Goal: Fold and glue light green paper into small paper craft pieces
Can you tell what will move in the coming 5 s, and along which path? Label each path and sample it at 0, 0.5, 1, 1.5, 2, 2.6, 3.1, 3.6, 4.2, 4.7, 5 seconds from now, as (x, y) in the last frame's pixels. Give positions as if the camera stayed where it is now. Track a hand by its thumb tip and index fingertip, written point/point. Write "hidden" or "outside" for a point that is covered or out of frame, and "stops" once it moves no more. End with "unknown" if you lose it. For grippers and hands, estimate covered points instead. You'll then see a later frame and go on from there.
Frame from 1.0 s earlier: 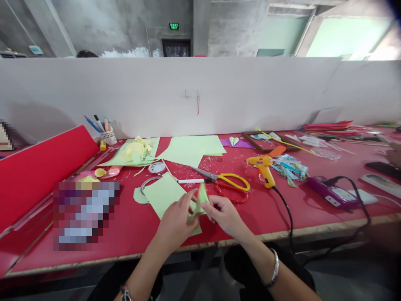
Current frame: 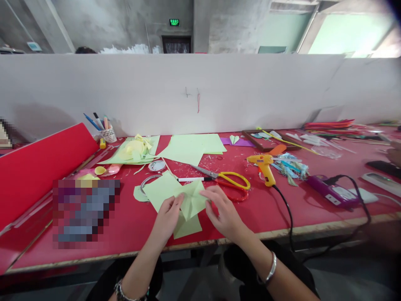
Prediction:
light green origami paper: (191, 200) (192, 197) (202, 195) (198, 192) (201, 192) (202, 186) (203, 196) (204, 192) (203, 190) (206, 198) (205, 196)
left hand: (182, 193)/(183, 205) (179, 193)/(180, 193) (133, 187)/(115, 175) (188, 206)/(185, 183) (196, 196)/(194, 194) (200, 193)/(196, 194) (203, 198)/(202, 200) (203, 195)/(199, 200) (200, 196)/(200, 200) (202, 202)/(202, 202) (203, 200)/(201, 202)
right hand: (208, 204)/(198, 194) (204, 205)/(199, 204) (212, 196)/(210, 201) (210, 196)/(211, 197) (209, 195)/(212, 199) (211, 187)/(214, 184) (205, 197)/(207, 199) (205, 196)/(205, 193) (202, 199)/(203, 195) (202, 204)/(202, 200) (204, 203)/(206, 197)

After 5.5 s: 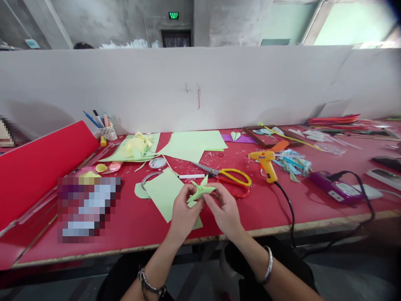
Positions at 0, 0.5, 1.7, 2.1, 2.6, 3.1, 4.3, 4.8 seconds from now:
left hand: (204, 196)/(197, 194) (195, 188)/(199, 185) (201, 193)/(202, 194) (202, 193)/(204, 194) (206, 198)/(207, 203) (202, 195)/(200, 208) (201, 192)/(201, 194) (201, 193)/(201, 193)
right hand: (205, 195)/(204, 189) (209, 189)/(207, 188) (206, 194)/(205, 196) (205, 195)/(205, 198) (207, 193)/(206, 194) (206, 193)/(206, 197) (205, 196)/(206, 188) (207, 193)/(206, 194)

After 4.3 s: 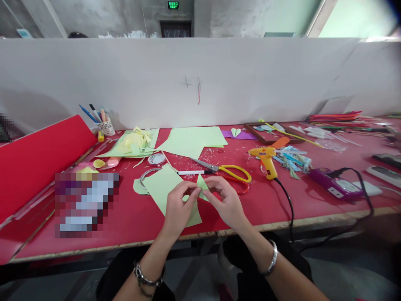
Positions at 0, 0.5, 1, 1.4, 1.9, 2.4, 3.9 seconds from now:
left hand: (200, 188)/(200, 190) (200, 189)/(200, 189) (200, 189)/(198, 203) (203, 191)/(201, 206) (198, 186)/(198, 203) (195, 184)/(195, 200) (208, 197)/(202, 181)
right hand: (205, 192)/(205, 184) (206, 189)/(206, 190) (207, 187)/(208, 189) (207, 187)/(210, 186) (202, 193)/(206, 201) (205, 190)/(208, 200) (212, 185)/(213, 188)

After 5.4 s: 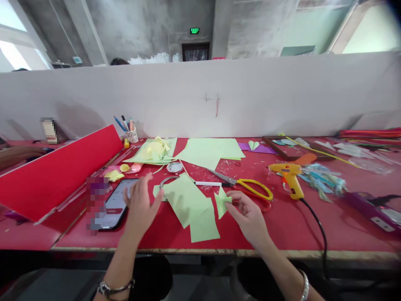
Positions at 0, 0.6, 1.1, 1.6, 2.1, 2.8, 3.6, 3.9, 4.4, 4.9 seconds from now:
left hand: (162, 190)/(154, 175) (230, 208)/(225, 202) (221, 203)/(221, 206) (221, 201)/(219, 196) (220, 201)/(219, 203) (221, 202)/(228, 208) (227, 204)/(227, 215) (228, 204)/(230, 215) (222, 200)/(219, 211) (222, 201)/(219, 211)
right hand: (226, 202)/(228, 202) (230, 203)/(240, 195) (224, 207)/(222, 201) (223, 203)/(220, 200) (226, 200)/(229, 189) (227, 199)/(228, 201) (230, 199)/(232, 204) (230, 197)/(231, 200) (227, 200)/(229, 197) (225, 201)/(228, 212)

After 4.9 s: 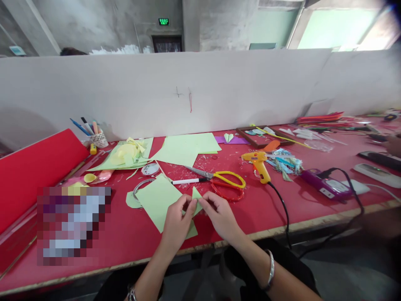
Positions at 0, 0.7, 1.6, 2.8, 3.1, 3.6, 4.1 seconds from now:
light green origami paper: (197, 200) (194, 202) (193, 201) (202, 169) stops
small light green paper square: (192, 231) (192, 231) (192, 231) (192, 231) (181, 230) (181, 227) (180, 220)
light green rectangular paper sheet: (157, 198) (157, 198) (157, 198) (157, 193) (157, 191) (155, 189) (143, 182)
left hand: (196, 200)/(194, 210) (196, 200)/(190, 212) (197, 205)/(190, 218) (177, 215)/(174, 197) (177, 214)/(174, 198) (167, 204)/(169, 194) (141, 196)/(147, 178)
right hand: (199, 199)/(203, 209) (200, 201)/(204, 219) (202, 206)/(206, 214) (203, 199)/(197, 197) (186, 236)/(178, 220) (188, 264)/(182, 229) (198, 229)/(190, 232)

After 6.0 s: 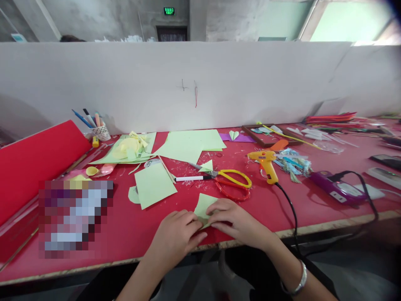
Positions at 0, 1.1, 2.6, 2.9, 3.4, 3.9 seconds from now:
left hand: (203, 232)/(201, 228) (193, 224)/(193, 226) (170, 213)/(169, 197) (96, 195)/(99, 190) (182, 210)/(185, 201) (194, 229)/(195, 205)
right hand: (212, 224)/(208, 229) (201, 208)/(205, 211) stops

